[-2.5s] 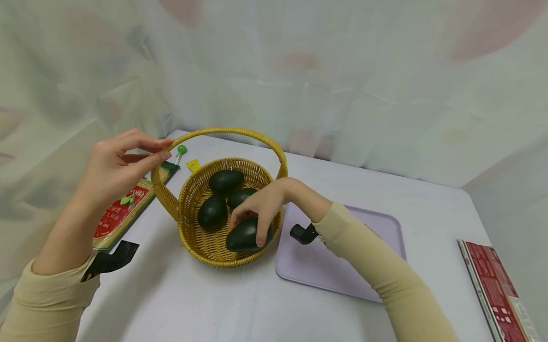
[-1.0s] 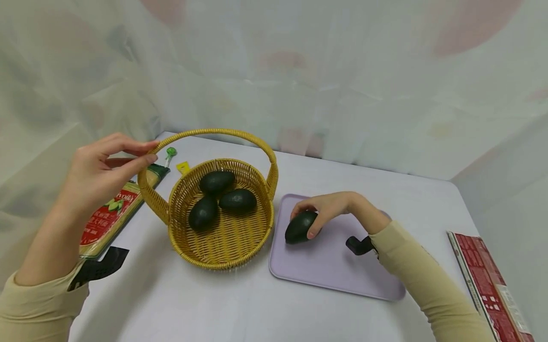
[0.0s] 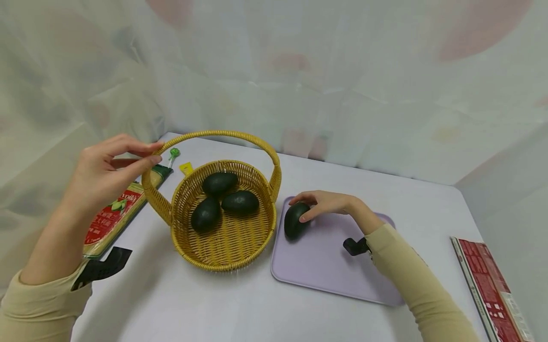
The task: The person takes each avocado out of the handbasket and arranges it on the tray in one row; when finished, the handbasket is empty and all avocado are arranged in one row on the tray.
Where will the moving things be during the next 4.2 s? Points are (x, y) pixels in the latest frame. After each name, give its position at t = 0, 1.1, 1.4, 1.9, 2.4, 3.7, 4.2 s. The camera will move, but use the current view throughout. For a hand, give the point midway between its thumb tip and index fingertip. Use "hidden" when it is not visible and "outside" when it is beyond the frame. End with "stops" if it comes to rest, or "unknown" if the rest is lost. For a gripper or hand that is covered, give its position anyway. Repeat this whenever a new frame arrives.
right hand: (289, 213) (288, 218) (283, 216) (285, 215) (286, 210) (241, 214) (213, 212)

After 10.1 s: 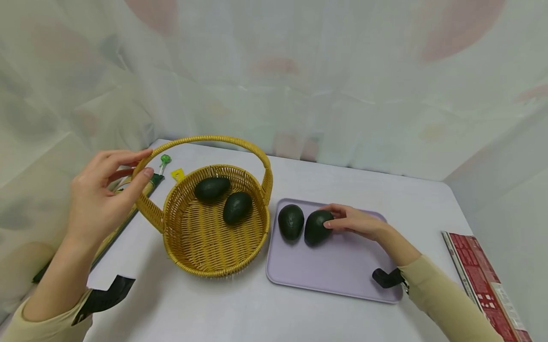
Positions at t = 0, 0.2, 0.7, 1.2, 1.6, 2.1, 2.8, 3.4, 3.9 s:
right hand: (317, 220) (317, 216) (313, 212) (314, 212) (315, 207) (304, 199) (262, 209) (229, 203) (221, 200)

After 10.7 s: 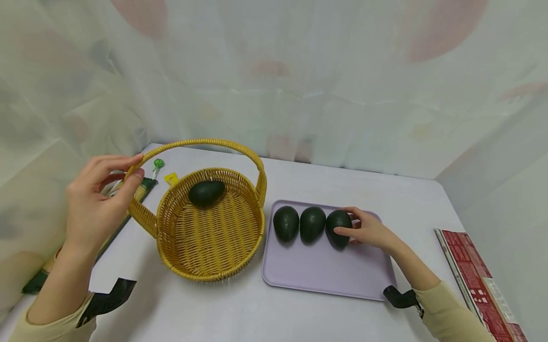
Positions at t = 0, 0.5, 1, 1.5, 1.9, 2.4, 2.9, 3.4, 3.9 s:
right hand: (333, 222) (335, 222) (334, 222) (333, 222) (335, 219) (330, 208) (296, 206) (263, 211) (228, 218)

